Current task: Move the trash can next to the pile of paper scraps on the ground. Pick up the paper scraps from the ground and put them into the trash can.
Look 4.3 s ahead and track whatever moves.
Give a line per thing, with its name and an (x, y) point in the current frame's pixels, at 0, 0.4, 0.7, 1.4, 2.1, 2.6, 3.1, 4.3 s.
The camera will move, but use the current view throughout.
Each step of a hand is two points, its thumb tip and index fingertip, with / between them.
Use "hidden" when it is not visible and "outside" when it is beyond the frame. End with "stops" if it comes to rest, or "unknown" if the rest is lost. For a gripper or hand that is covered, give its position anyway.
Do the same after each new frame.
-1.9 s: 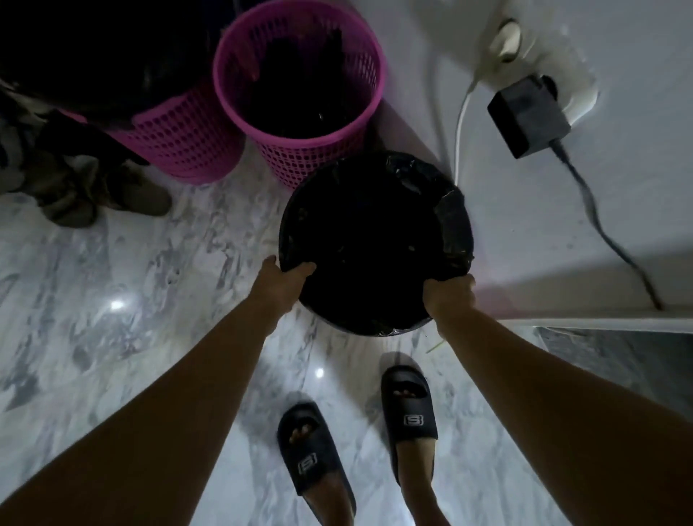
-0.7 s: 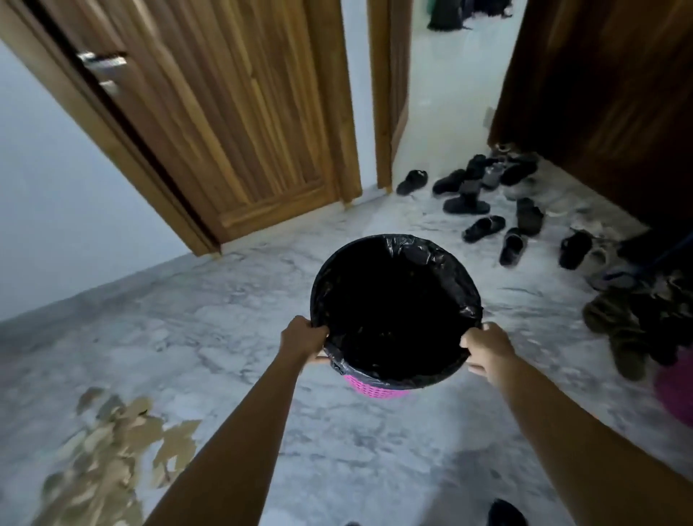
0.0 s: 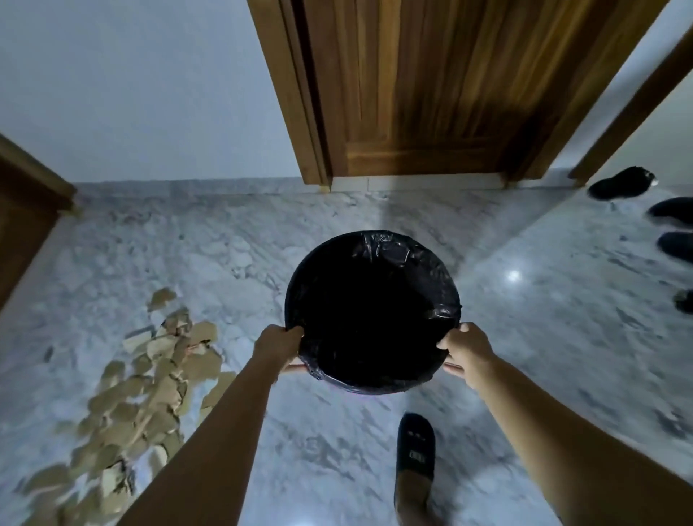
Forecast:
pink trash can with black liner: (372, 312) (375, 305) (378, 305) (356, 311) stops
left hand: (302, 329)/(300, 341) (315, 316)/(321, 314) (324, 308)/(322, 316) (19, 386)/(11, 379) outside outside (76, 485)/(64, 477) (205, 463)/(191, 457)
right hand: (445, 344)/(445, 336) (408, 322)/(412, 313) (396, 317)/(417, 314) (153, 360)/(156, 336) outside outside (126, 477)/(119, 452) (221, 450)/(227, 442)

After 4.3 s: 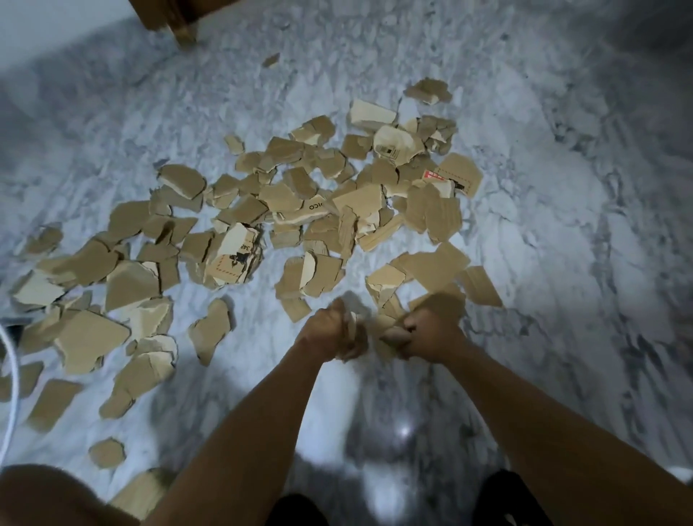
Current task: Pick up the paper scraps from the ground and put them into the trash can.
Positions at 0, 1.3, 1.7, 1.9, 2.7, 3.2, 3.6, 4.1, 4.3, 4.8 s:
bunch of brown and white cardboard scraps: (352, 333) (436, 252) (407, 284) (399, 289) (390, 267) (381, 306) (385, 302) (385, 302) (387, 303) (431, 281)
stack of brown cardboard scraps: (392, 336) (518, 252) (473, 282) (478, 282) (428, 310) (426, 316) (448, 293) (440, 263) (436, 284) (473, 292)
left hand: (354, 340)/(338, 311) (444, 263)/(432, 242) (413, 287)/(407, 262) (400, 292)/(393, 265) (392, 267)/(386, 261) (377, 304)/(384, 282) (385, 297)/(384, 274) (382, 295)/(386, 280) (386, 296)/(382, 289) (435, 286)/(425, 270)
right hand: (397, 349)/(414, 348) (534, 265)/(529, 238) (474, 282)/(483, 278) (477, 289)/(482, 277) (430, 322)/(436, 307) (443, 323)/(439, 300) (450, 302)/(458, 286) (437, 273)/(447, 250) (442, 284)/(455, 269) (478, 308)/(482, 294)

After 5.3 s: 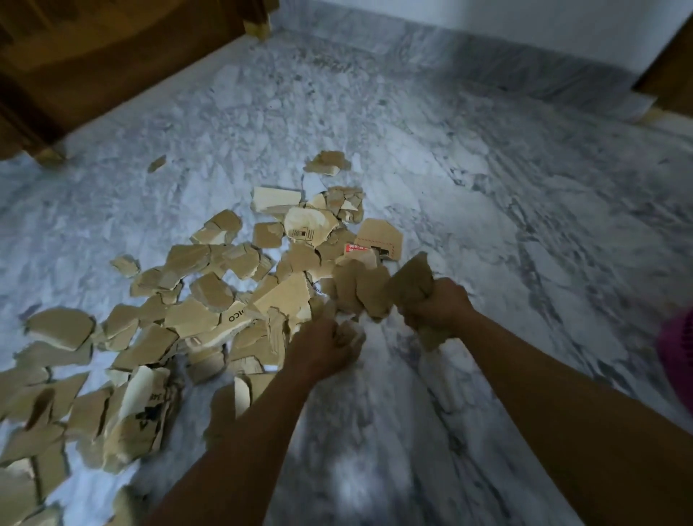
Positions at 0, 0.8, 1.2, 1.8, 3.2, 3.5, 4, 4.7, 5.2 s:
bunch of brown and white cardboard scraps: (348, 338) (366, 278) (341, 313) (347, 344) (371, 344) (371, 340) (369, 266) (261, 284) (268, 315)
stack of brown cardboard scraps: (414, 289) (421, 299) (382, 278) (367, 270) (376, 236) (401, 240) (417, 272) (304, 349) (330, 333)
left hand: (362, 337)/(342, 342) (376, 278)/(347, 273) (349, 324)/(330, 302) (346, 349)/(337, 338) (360, 342)/(359, 326) (361, 345)/(361, 331) (369, 280)/(354, 246) (269, 299)/(255, 300) (271, 329)/(267, 321)
right hand: (404, 308)/(417, 309) (435, 301)/(431, 297) (389, 302)/(400, 290) (376, 289)/(384, 278) (369, 249)/(382, 234) (390, 247)/(410, 225) (420, 282)/(432, 275) (314, 363)/(322, 345) (335, 354)/(338, 325)

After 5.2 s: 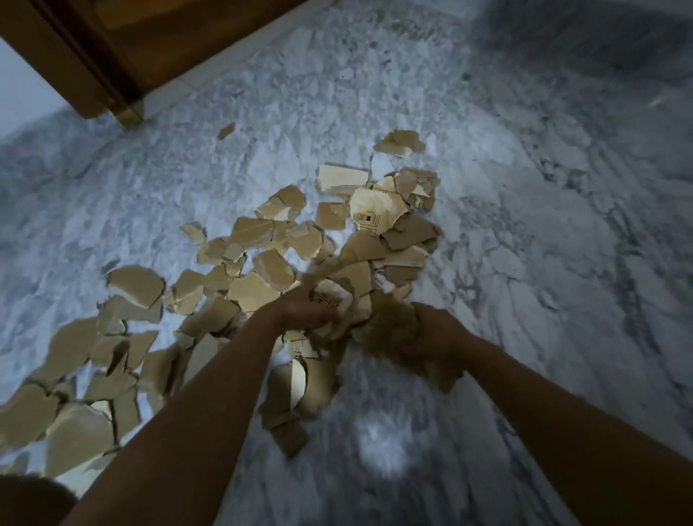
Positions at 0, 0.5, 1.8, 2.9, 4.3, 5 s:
bunch of brown and white cardboard scraps: (330, 302) (333, 300) (205, 370) (214, 383) (326, 271) outside
stack of brown cardboard scraps: (392, 329) (428, 311) (290, 352) (270, 439) (423, 253) outside
left hand: (332, 317)/(329, 308) (339, 314)/(323, 283) (213, 375)/(205, 375) (225, 397)/(206, 386) (339, 287)/(319, 281) unknown
right hand: (397, 353)/(400, 322) (429, 326)/(444, 320) (294, 378)/(296, 333) (295, 446)/(277, 420) (407, 268)/(406, 246) unknown

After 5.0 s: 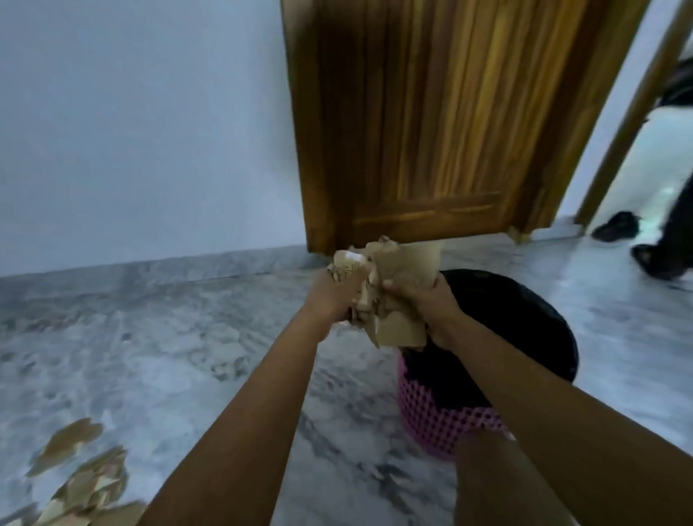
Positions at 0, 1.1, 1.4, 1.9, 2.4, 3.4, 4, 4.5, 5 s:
left hand: (373, 261)/(369, 274) (101, 380)/(134, 395) outside outside outside outside outside outside outside
right hand: (384, 283)/(399, 275) (145, 394)/(171, 410) outside outside outside outside outside outside outside

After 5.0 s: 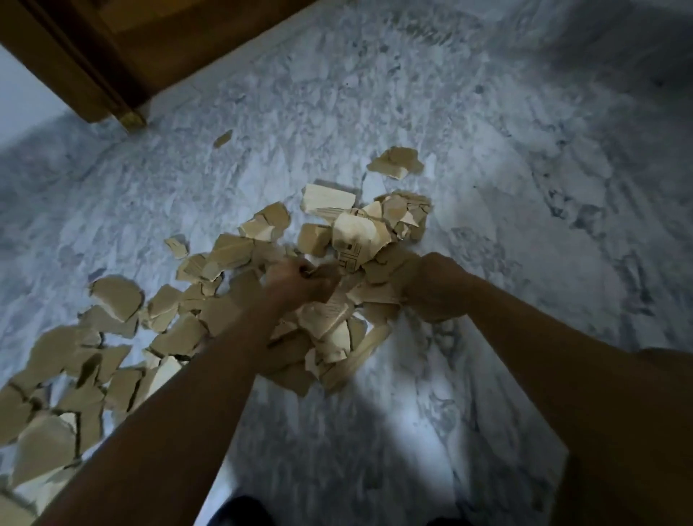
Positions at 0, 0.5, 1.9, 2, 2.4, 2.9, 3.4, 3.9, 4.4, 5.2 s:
handful of brown cardboard scraps: (319, 277) (337, 291) (269, 324) (269, 319) (316, 324) (347, 337) (273, 308) (264, 326) (263, 316) (322, 315)
small stack of brown cardboard scraps: (405, 282) (411, 328) (319, 326) (328, 322) (420, 302) (416, 317) (368, 330) (352, 336) (332, 340) (404, 327)
left hand: (331, 286)/(318, 280) (344, 297)/(333, 291) (285, 335)/(275, 313) (285, 333)/(276, 310) (326, 343)/(326, 326) (342, 352)/(348, 316) (285, 325)/(284, 295) (279, 339)/(275, 316) (282, 326)/(269, 306) (322, 320)/(319, 293)
right hand: (405, 294)/(405, 299) (421, 332)/(424, 324) (325, 341)/(330, 337) (326, 321)/(334, 326) (424, 310)/(432, 312) (417, 340)/(424, 328) (340, 339)/(370, 317) (344, 343)/(364, 338) (322, 353)/(340, 351) (409, 347)/(416, 331)

